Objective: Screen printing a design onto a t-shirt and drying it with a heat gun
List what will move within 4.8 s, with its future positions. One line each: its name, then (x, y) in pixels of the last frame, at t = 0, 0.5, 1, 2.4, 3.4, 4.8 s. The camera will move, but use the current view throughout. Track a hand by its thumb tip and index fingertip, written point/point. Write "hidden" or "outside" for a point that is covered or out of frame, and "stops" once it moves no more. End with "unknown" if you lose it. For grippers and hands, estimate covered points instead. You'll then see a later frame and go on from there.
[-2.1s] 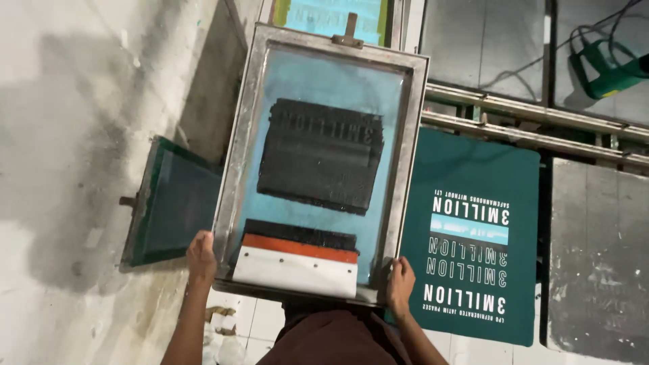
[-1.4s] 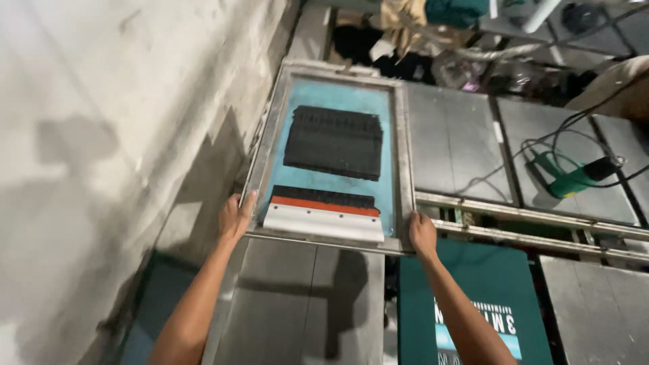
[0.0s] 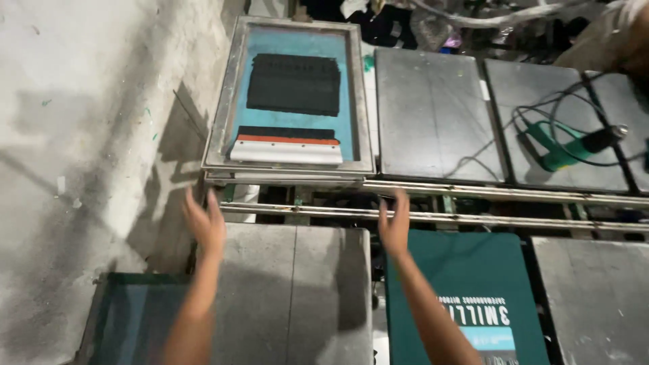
green heat gun: (572, 151) (572, 151) (572, 151) (568, 155) outside outside
left hand: (207, 189)/(187, 188) outside/(364, 353) (385, 324)/(362, 307) (369, 326)/(353, 308) (379, 324)/(363, 313) outside
right hand: (384, 203)/(394, 189) outside (513, 352)/(512, 347) (547, 137)/(538, 135) outside outside

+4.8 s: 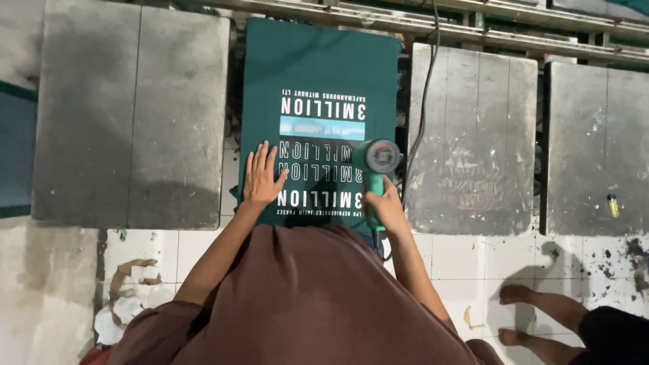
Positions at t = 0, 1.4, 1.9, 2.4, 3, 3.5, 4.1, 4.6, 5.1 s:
green heat gun: (376, 167) (298, 148) (294, 187) (285, 230) (301, 249) (316, 233) (341, 243) (321, 232) (337, 220)
left hand: (289, 170)/(275, 148) (278, 166)/(272, 145) (260, 172)/(264, 157) (185, 185)/(209, 173) (193, 191)/(175, 185) (210, 237)/(176, 240) (240, 275)/(235, 264) (220, 192)/(187, 178) (220, 194)/(191, 176)
right hand: (364, 199)/(364, 186) (314, 189)/(310, 174) (313, 211)/(306, 196) (310, 238)/(302, 220) (318, 252)/(308, 233) (317, 243)/(306, 217) (334, 249)/(325, 229) stops

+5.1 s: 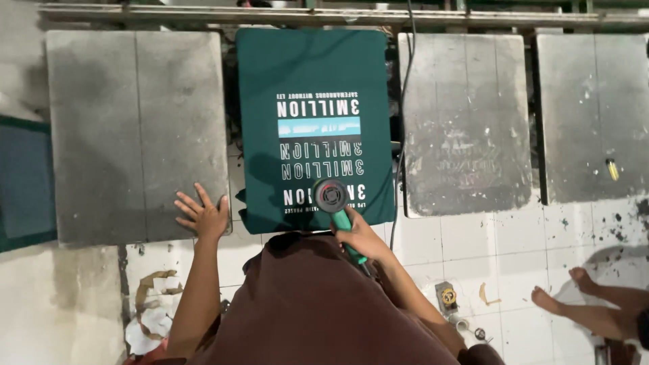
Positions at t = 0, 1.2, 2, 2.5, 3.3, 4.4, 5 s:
green heat gun: (333, 206) (348, 202) (346, 215) (357, 202) (368, 214) (371, 209) (372, 204)
left hand: (227, 199)/(197, 185) (227, 198)/(197, 185) (235, 186)/(191, 181) (293, 200)/(266, 171) (289, 203)/(279, 179) (293, 198)/(270, 170) (290, 198)/(263, 171)
right hand: (336, 238)/(329, 215) (348, 236)/(342, 215) (358, 248)/(357, 214) (360, 234)/(356, 204) (376, 248)/(368, 230) (370, 245)/(362, 222) (366, 240)/(368, 215)

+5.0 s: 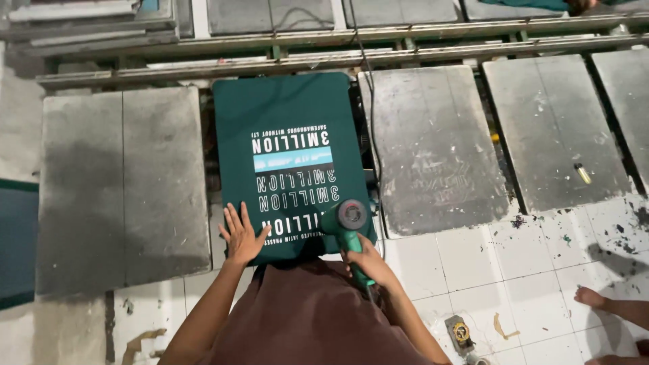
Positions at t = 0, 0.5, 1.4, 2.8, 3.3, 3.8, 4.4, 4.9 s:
green heat gun: (346, 224) (343, 212) (360, 228) (370, 218) (359, 204) (355, 186) (337, 192) (327, 184)
left hand: (270, 228)/(242, 204) (270, 229)/(242, 205) (267, 230)/(248, 205) (281, 226)/(258, 199) (278, 233)/(271, 213) (273, 226)/(243, 201) stops
right hand: (342, 260)/(345, 237) (340, 247)/(337, 228) (362, 265)/(357, 246) (366, 252)/(365, 241) (354, 237)/(353, 222) (350, 218)/(349, 204) (334, 226)/(332, 211) (326, 220)/(324, 206)

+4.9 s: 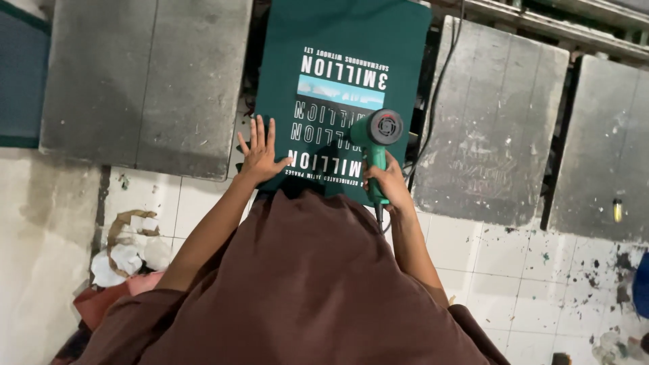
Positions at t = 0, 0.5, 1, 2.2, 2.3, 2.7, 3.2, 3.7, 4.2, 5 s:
green heat gun: (377, 138) (362, 138) (349, 133) (324, 115) (321, 113) (298, 122) (300, 121) (308, 99) (303, 78) (317, 105)
left hand: (294, 160)/(272, 121) (294, 161)/(272, 121) (297, 159)/(272, 121) (251, 131)/(233, 108) (222, 121)/(199, 101) (161, 114)/(133, 97) (172, 118)/(131, 100) (169, 117)/(129, 100) (168, 119)/(130, 100) (175, 109)/(149, 94)
right hand: (363, 175)/(365, 160) (360, 178)/(357, 162) (345, 173)/(341, 156) (320, 156)/(318, 140) (318, 151)/(316, 137) (296, 161)/(294, 141) (295, 163)/(294, 148) (301, 140)/(301, 126) (299, 121)/(300, 107) (311, 146)/(311, 127)

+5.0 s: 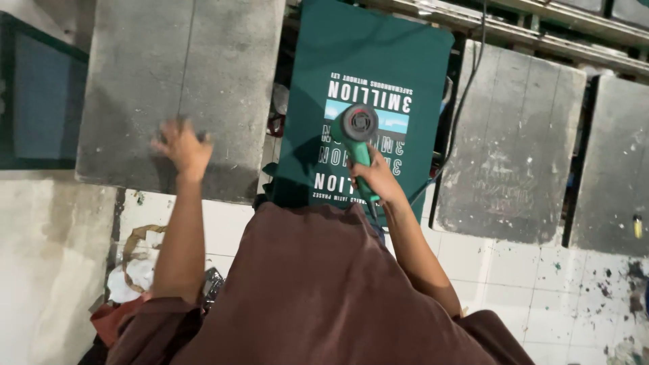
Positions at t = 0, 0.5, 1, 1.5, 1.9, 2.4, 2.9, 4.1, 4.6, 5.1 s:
green heat gun: (356, 134) (372, 142) (373, 119) (381, 122) (378, 135) (393, 140) (394, 129) (397, 147) (404, 138) (412, 124)
left hand: (209, 135)/(184, 120) (215, 103)/(267, 94) (329, 122)/(319, 99) (331, 130)/(318, 103) (330, 133)/(320, 105) (328, 136)/(329, 114) (334, 159)/(330, 130) (340, 161)/(337, 131) (335, 169)/(336, 137) (340, 157)/(344, 125)
right hand: (350, 173)/(349, 154) (363, 180)/(361, 166) (362, 156)/(362, 142) (369, 159)/(370, 143) (366, 176)/(366, 159) (377, 175)/(378, 164) (379, 164)/(382, 151) (379, 181)/(378, 167) (388, 176)/(389, 160) (395, 159)/(398, 148)

